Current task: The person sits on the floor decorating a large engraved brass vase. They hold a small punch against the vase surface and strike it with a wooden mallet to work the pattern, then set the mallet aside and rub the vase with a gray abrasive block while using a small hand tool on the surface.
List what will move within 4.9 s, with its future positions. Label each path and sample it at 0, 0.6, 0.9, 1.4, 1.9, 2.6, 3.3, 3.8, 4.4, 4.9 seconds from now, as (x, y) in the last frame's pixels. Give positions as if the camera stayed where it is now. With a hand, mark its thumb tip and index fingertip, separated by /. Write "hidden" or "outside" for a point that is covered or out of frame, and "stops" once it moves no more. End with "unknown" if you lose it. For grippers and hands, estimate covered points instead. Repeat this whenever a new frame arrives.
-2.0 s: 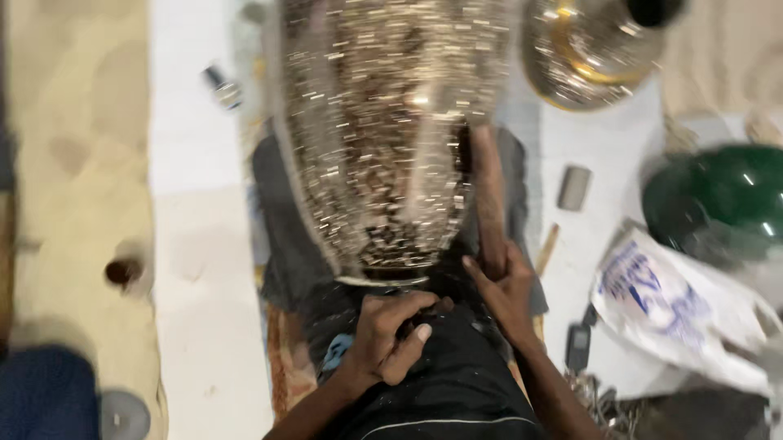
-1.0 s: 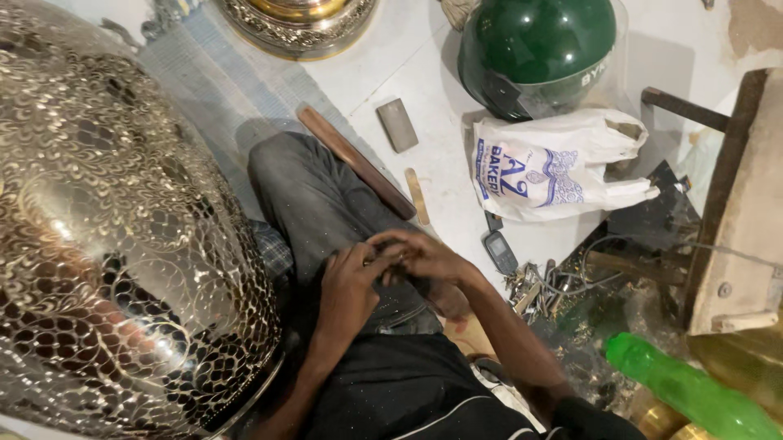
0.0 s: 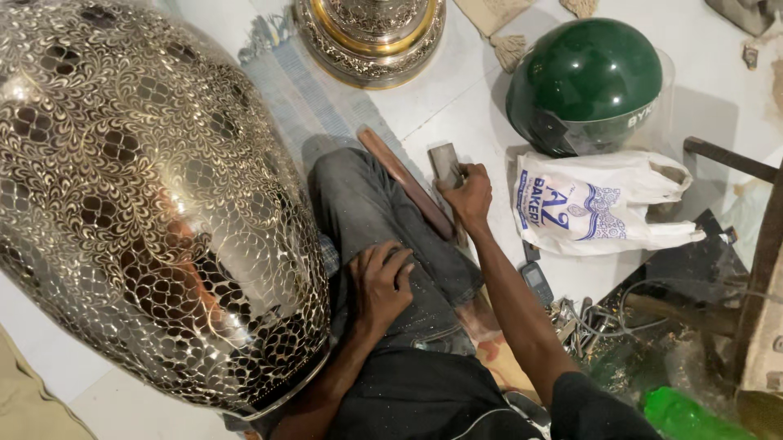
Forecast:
gray abrasive block: (445, 166) (426, 172) (311, 271) (291, 274) (298, 285) (304, 286) (297, 286) (288, 287) (295, 281) (286, 283)
small metal punch: (465, 172) (448, 183) (339, 288) (296, 304) (302, 302) (314, 319) hidden hidden hidden hidden
left hand: (415, 255)/(416, 238) (404, 341)/(394, 316) (299, 325)/(151, 345) (298, 322)/(173, 304) (305, 326)/(176, 323) (308, 333)/(171, 335) (298, 326)/(160, 337) (301, 334)/(158, 335) stops
right hand: (426, 169)/(456, 151) (406, 181)/(422, 172) (299, 328)/(310, 272) (277, 337)/(267, 278) (299, 313)/(281, 295) (323, 317)/(276, 312) (321, 321)/(265, 314) (320, 334)/(261, 314) (350, 315)/(289, 289) (336, 321)/(269, 295)

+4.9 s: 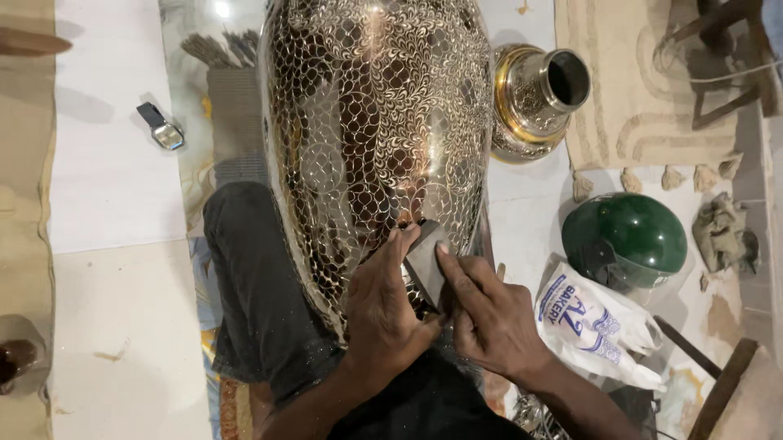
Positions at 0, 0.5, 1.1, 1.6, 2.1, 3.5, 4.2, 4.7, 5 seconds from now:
left hand: (445, 309)/(395, 239) (451, 302)/(393, 235) (445, 299)/(395, 234) (454, 294)/(400, 233) (445, 304)/(398, 233) (446, 280)/(388, 224) (441, 284)/(380, 224) (447, 283)/(384, 223) (445, 290)/(386, 225)
right hand: (467, 312)/(449, 262) (471, 326)/(454, 262) (466, 320)/(444, 269) (481, 320)/(451, 269) (460, 326)/(443, 267) (456, 313)/(462, 269) (457, 320)/(439, 263) (470, 323)/(448, 261) (466, 323)/(447, 259)

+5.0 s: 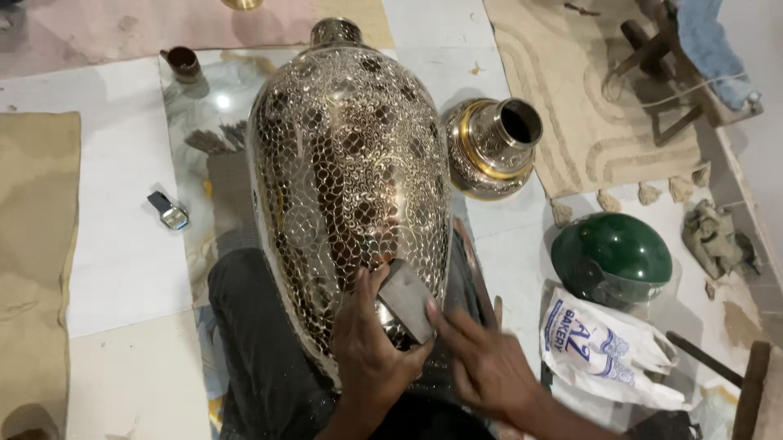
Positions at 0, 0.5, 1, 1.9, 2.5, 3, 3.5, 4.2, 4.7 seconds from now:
small metal punch: hidden hidden hidden (438, 350) (447, 353) (438, 339) (448, 331) hidden hidden
left hand: (429, 327)/(361, 273) (437, 318)/(363, 269) (444, 333)/(365, 273) (437, 342)/(396, 284) (441, 345)/(378, 286) (433, 330)/(391, 283) (436, 345)/(380, 286) (445, 336)/(384, 281) (438, 340)/(380, 280)
right hand: (456, 357)/(427, 297) (456, 351)/(427, 297) (445, 319)/(419, 270) (456, 343)/(434, 338) (461, 346)/(442, 343) (452, 336)/(433, 326) (456, 344)/(443, 317) (468, 353)/(436, 311) (457, 360)/(428, 309)

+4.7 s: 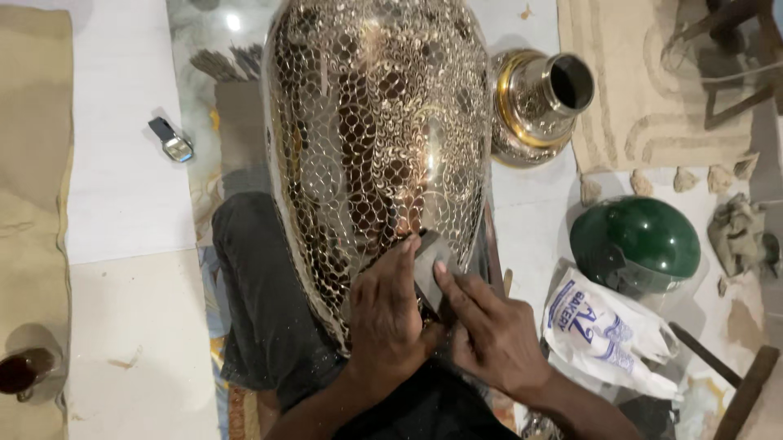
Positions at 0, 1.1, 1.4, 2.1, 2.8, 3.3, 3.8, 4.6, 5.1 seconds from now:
small metal punch: hidden hidden hidden hidden hidden hidden (471, 270) (448, 308) (455, 310)
left hand: (452, 313)/(401, 246) (459, 309)/(397, 243) (454, 313)/(397, 242) (457, 315)/(398, 240) (454, 323)/(398, 242) (447, 310)/(398, 240) (458, 306)/(412, 250) (448, 304)/(444, 273) (450, 313)/(455, 283)
right hand: (469, 335)/(446, 281) (464, 320)/(448, 270) (463, 323)/(445, 271) (460, 316)/(447, 268) (465, 316)/(445, 270) (468, 325)/(444, 271) (489, 283)/(472, 262) (461, 309)/(441, 299) (466, 309)/(448, 299)

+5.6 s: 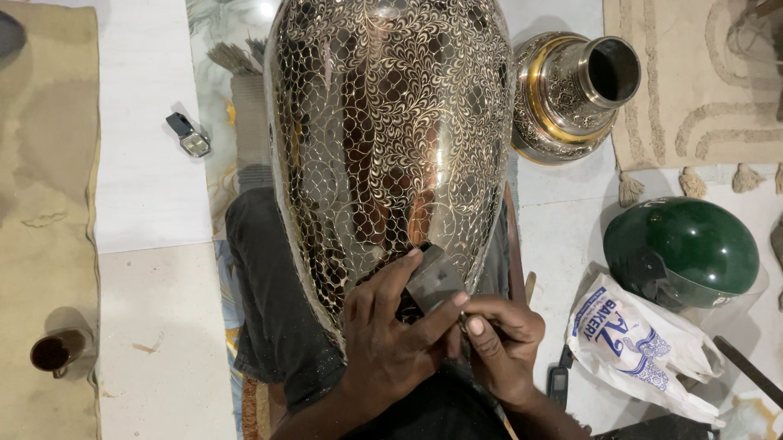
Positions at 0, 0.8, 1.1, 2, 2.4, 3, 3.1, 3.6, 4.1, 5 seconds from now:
small metal punch: (464, 318) (491, 325) hidden hidden hidden hidden hidden hidden hidden hidden
left hand: (464, 326)/(459, 297) (452, 319)/(431, 274) (452, 319)/(432, 272) (449, 322)/(421, 268) (460, 317)/(420, 268) (464, 322)/(417, 269) (457, 323)/(420, 267) (456, 326)/(414, 270) (466, 322)/(412, 268) (463, 319)/(413, 260)
right hand: (476, 323)/(458, 302) (489, 351)/(462, 299) (485, 346)/(454, 291) (494, 344)/(460, 283) (485, 347)/(459, 278) (492, 351)/(457, 279) (485, 348)/(459, 279) (492, 356)/(457, 280) (499, 351)/(462, 283) (489, 341)/(461, 276)

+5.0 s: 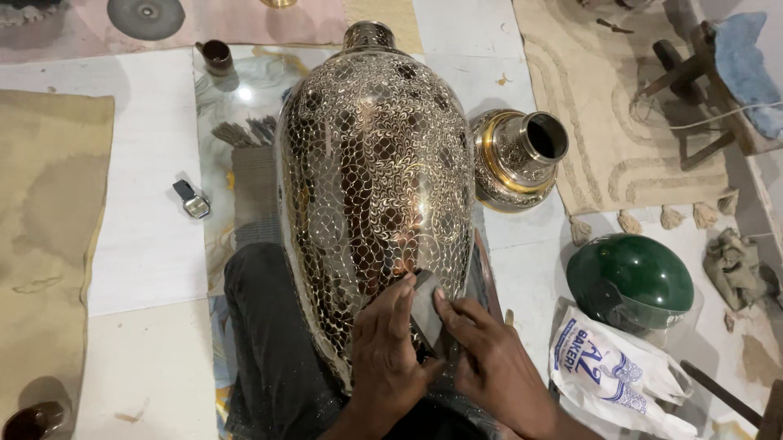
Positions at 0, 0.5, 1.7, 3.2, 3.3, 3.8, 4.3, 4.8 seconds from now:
left hand: (449, 346)/(403, 288) (449, 350)/(404, 287) (451, 348)/(400, 292) (446, 354)/(436, 309) (443, 351)/(439, 308) (442, 348)/(456, 324) (440, 349)/(442, 314) (448, 353)/(443, 316)
right hand: (474, 365)/(443, 306) (483, 363)/(447, 308) (474, 373)/(444, 306) (451, 355)/(434, 329) (455, 353)/(431, 323) (450, 358)/(439, 332) (461, 362)/(441, 332) (458, 358)/(447, 330)

